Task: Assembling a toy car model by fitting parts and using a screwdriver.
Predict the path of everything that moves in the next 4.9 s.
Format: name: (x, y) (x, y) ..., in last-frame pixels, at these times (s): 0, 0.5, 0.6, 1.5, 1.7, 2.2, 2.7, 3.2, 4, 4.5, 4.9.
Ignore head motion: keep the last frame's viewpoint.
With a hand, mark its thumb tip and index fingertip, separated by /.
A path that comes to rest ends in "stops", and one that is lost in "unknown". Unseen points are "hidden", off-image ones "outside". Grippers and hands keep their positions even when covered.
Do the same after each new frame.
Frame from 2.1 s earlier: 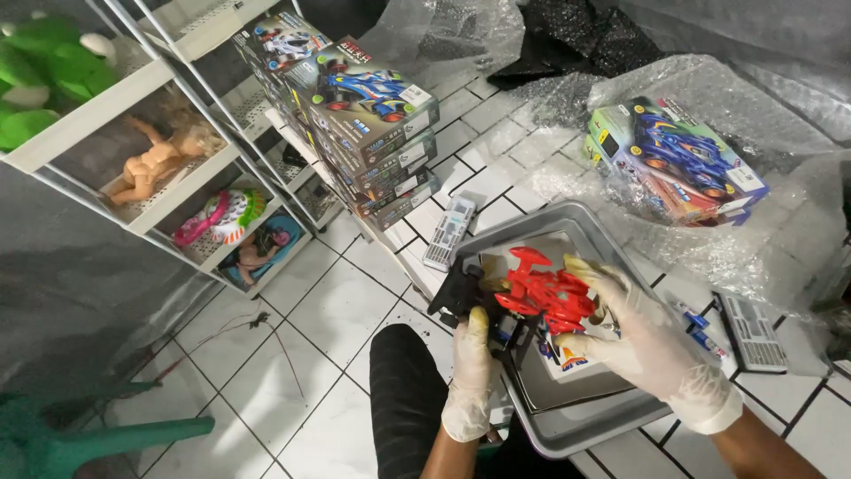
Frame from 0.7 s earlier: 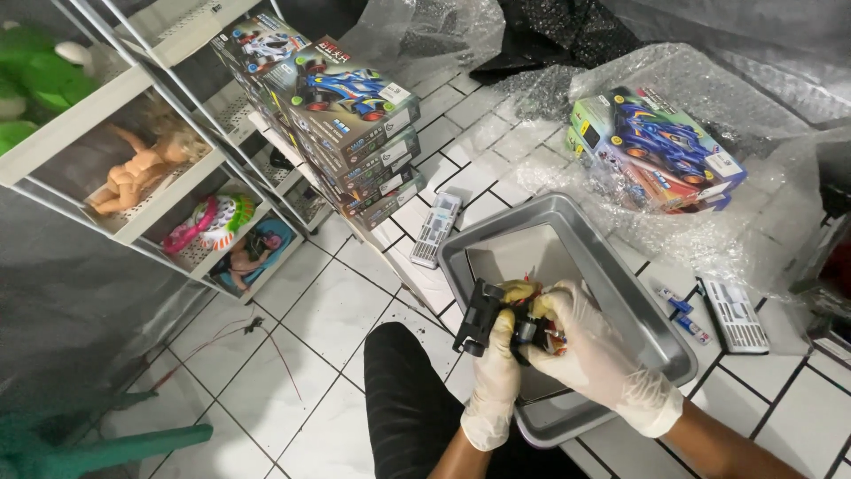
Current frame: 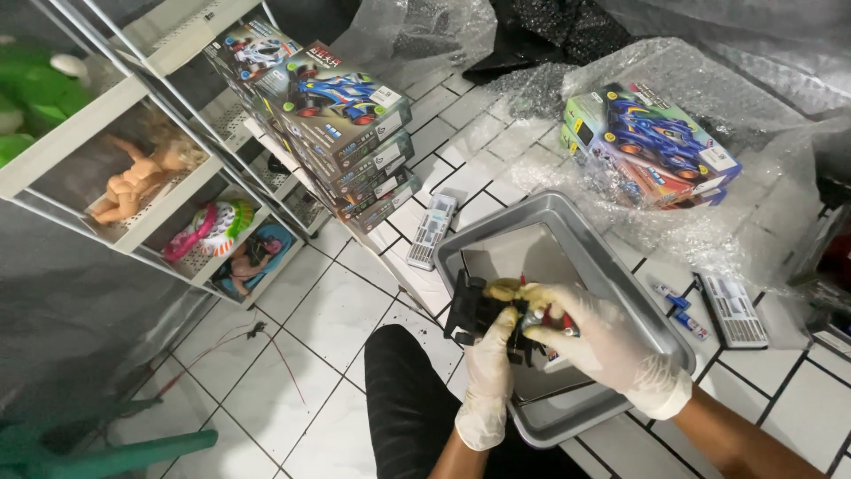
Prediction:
black toy car chassis: (492, 317) (502, 318) (503, 318) (506, 314) (509, 312) (527, 312) (538, 314) (527, 316) (515, 310) (503, 307) (494, 313)
left hand: (515, 317)/(509, 298) (524, 318)/(522, 302) (525, 317)/(522, 300) (527, 311)/(532, 304) (529, 313)/(533, 302) (561, 310)/(555, 309) (566, 314)/(562, 308) (556, 314)/(558, 309) (540, 305)/(544, 304) (508, 298)/(526, 295) (474, 293)/(507, 280)
right hand: (536, 341)/(532, 302) (560, 314)/(539, 285) (556, 310)/(540, 285) (550, 318)/(553, 310) (559, 322)/(549, 305) (568, 321)/(570, 324) (589, 325)/(588, 314) (584, 341)/(596, 291) (569, 326)/(564, 307) (557, 337)/(546, 294) (535, 327)/(526, 279)

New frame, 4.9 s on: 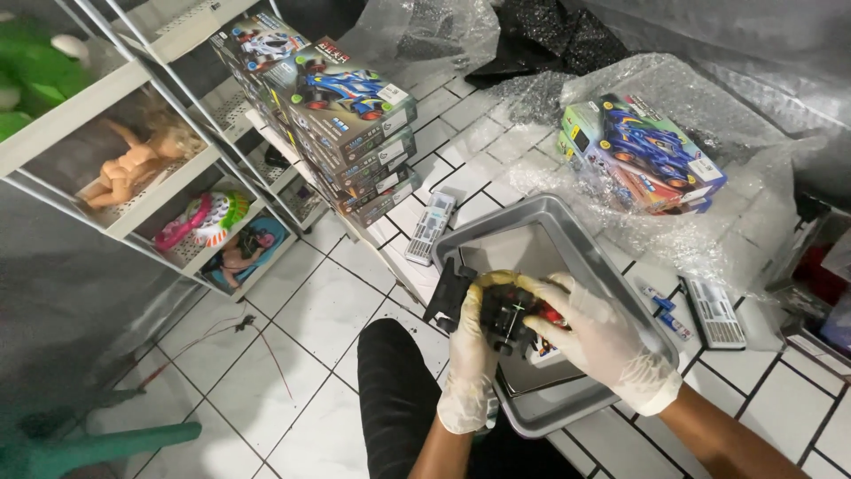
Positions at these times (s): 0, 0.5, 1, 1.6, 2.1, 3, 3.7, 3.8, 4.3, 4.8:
black toy car chassis: (492, 310) (500, 312) (500, 291) (500, 292) (498, 293) (498, 298) (491, 291) (497, 294) (496, 292) (508, 295)
small black screwdriver: (571, 321) (568, 314) (561, 311) (572, 305) (574, 291) (575, 291) (574, 301) (563, 311) (575, 309) (574, 317)
left hand: (473, 290)/(505, 278) (510, 286)/(523, 285) (514, 300)/(513, 293) (525, 323)/(528, 297) (526, 315)/(529, 289) (536, 319)/(532, 301) (512, 296)/(512, 288) (517, 301)/(523, 293) (498, 304)/(515, 285) (511, 306)/(535, 291)
right hand: (531, 325)/(524, 279) (538, 326)/(536, 304) (543, 328)/(541, 304) (556, 320)/(549, 306) (572, 288)/(571, 275) (568, 285)/(564, 282) (554, 304)/(554, 299) (538, 313)/(545, 301) (566, 308)/(566, 303) (543, 323)/(534, 310)

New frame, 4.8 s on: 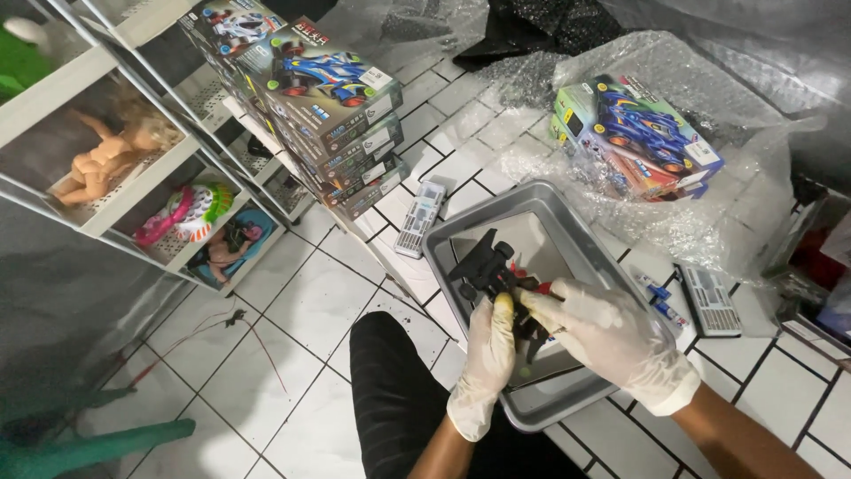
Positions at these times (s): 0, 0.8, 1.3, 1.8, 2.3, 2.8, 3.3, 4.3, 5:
black toy car chassis: (501, 287) (504, 292) (505, 288) (517, 290) (519, 292) (514, 287) (506, 292) (478, 284) (499, 275)
small black screwdriver: (570, 308) (568, 323) (544, 341) (546, 342) (549, 347) (548, 339) (580, 312) (545, 330) (548, 320)
left hand: (504, 300)/(529, 283) (501, 293)/(520, 289) (505, 299)/(523, 292) (515, 294)/(533, 324) (517, 303)/(533, 324) (514, 304)/(531, 312) (501, 297)/(514, 281) (433, 269)/(474, 271) (467, 275)/(480, 269)
right hand: (537, 316)/(528, 302) (550, 321)/(559, 317) (540, 338)/(522, 311) (539, 332)/(527, 314) (534, 334)/(550, 340) (530, 331)/(536, 333) (566, 324)/(562, 308) (517, 339)/(518, 323) (506, 329)/(510, 316)

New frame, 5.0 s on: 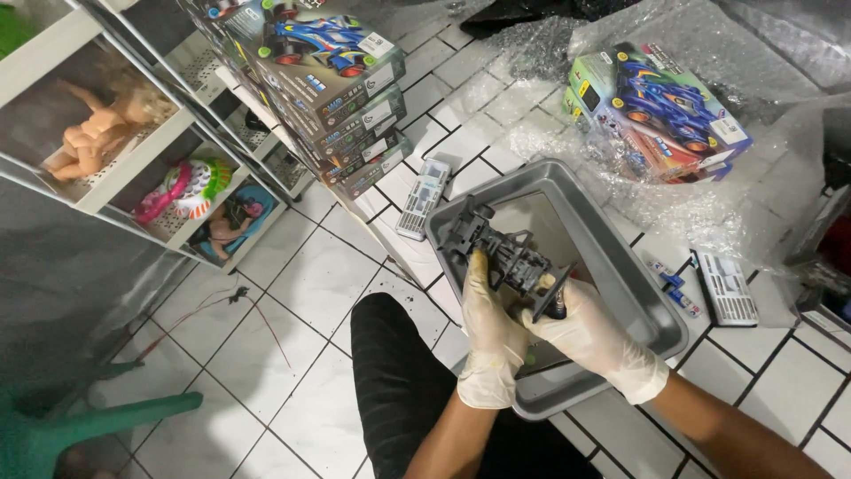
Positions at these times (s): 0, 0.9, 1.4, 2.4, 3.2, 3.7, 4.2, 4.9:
black toy car chassis: (505, 258) (499, 272) (518, 268) (523, 262) (522, 263) (496, 260) (499, 264) (531, 279)
small black screwdriver: (556, 306) (577, 264) (565, 275) (564, 276) (560, 280) (577, 264) (558, 267) hidden
left hand: (472, 258)/(486, 251) (497, 282)/(494, 261) (539, 286)/(530, 274) (544, 291)/(538, 277) (545, 288)/(536, 280) (520, 278)/(516, 271) (504, 291)/(476, 227) (526, 312)/(515, 238)
right hand: (512, 315)/(516, 301) (555, 273)/(550, 256) (540, 274)/(537, 270) (553, 286)/(554, 263) (546, 279)/(552, 271) (565, 266)/(561, 250) (554, 274)/(554, 261) (540, 283)/(532, 265)

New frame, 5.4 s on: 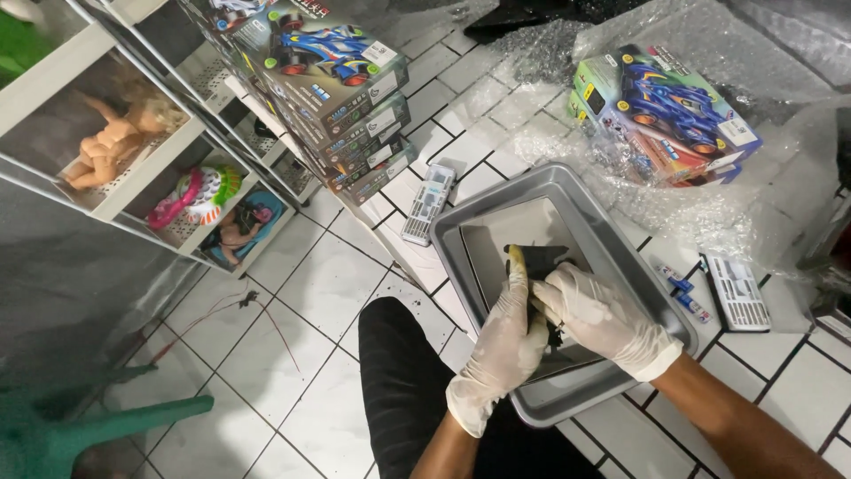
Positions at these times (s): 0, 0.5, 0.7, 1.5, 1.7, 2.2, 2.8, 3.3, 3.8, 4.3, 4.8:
black toy car chassis: (537, 287) (509, 279) (509, 282) (469, 276) stops
small black screwdriver: hidden (577, 279) (583, 282) (578, 305) (580, 307) (580, 318) (583, 305) (573, 306) (562, 304) (570, 298) (584, 315)
left hand: (537, 322)/(518, 250) (517, 306)/(478, 236) (522, 309)/(485, 235) (541, 315)/(537, 286) (533, 318)/(535, 289) (528, 307)/(537, 294) (553, 329)/(542, 300) (549, 319)/(535, 302) (539, 323)/(537, 301) (537, 321)/(535, 298) (532, 316)/(527, 303)
right hand: (548, 297)/(535, 276) (556, 277)/(558, 269) (565, 285)/(559, 268) (551, 323)/(544, 286) (556, 323)/(542, 293) (558, 338)/(532, 311) (560, 318)/(544, 293) (555, 314)/(552, 291) (557, 311)/(562, 286) (559, 310)/(555, 285) (554, 337)/(543, 304)

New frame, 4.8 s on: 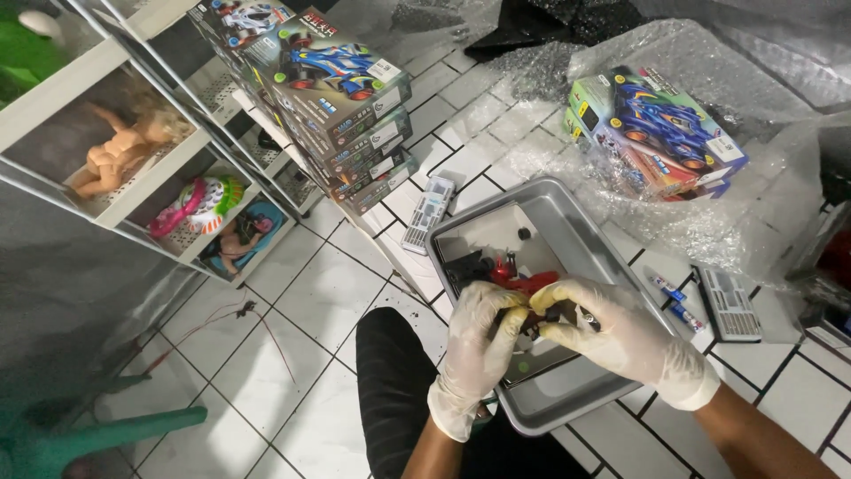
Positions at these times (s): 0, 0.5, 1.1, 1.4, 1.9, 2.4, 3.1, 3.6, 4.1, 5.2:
small black screwdriver: (578, 314) (571, 335) (583, 324) (583, 314) hidden hidden (570, 311) (541, 324) (552, 318) hidden
axle with black wheel: (523, 319) (511, 330) (520, 330) (519, 327) (520, 317) (526, 323) (494, 310) (484, 320) (493, 313) (501, 321)
left hand: (527, 315)/(522, 303) (536, 327)/(530, 315) (559, 347)/(540, 300) (557, 337)/(546, 318) (546, 326)/(532, 303) (557, 335)/(528, 319) (507, 321)/(503, 289) (515, 323)/(500, 318) (516, 319)/(501, 310) (525, 325)/(517, 314)
right hand: (549, 337)/(538, 304) (548, 332)/(538, 312) (545, 339)/(529, 324) (549, 330)/(540, 311) (554, 322)/(527, 274) (561, 336)/(540, 313) (561, 316)/(544, 297) (522, 325)/(501, 293) (527, 318)/(521, 291) (535, 321)/(531, 292)

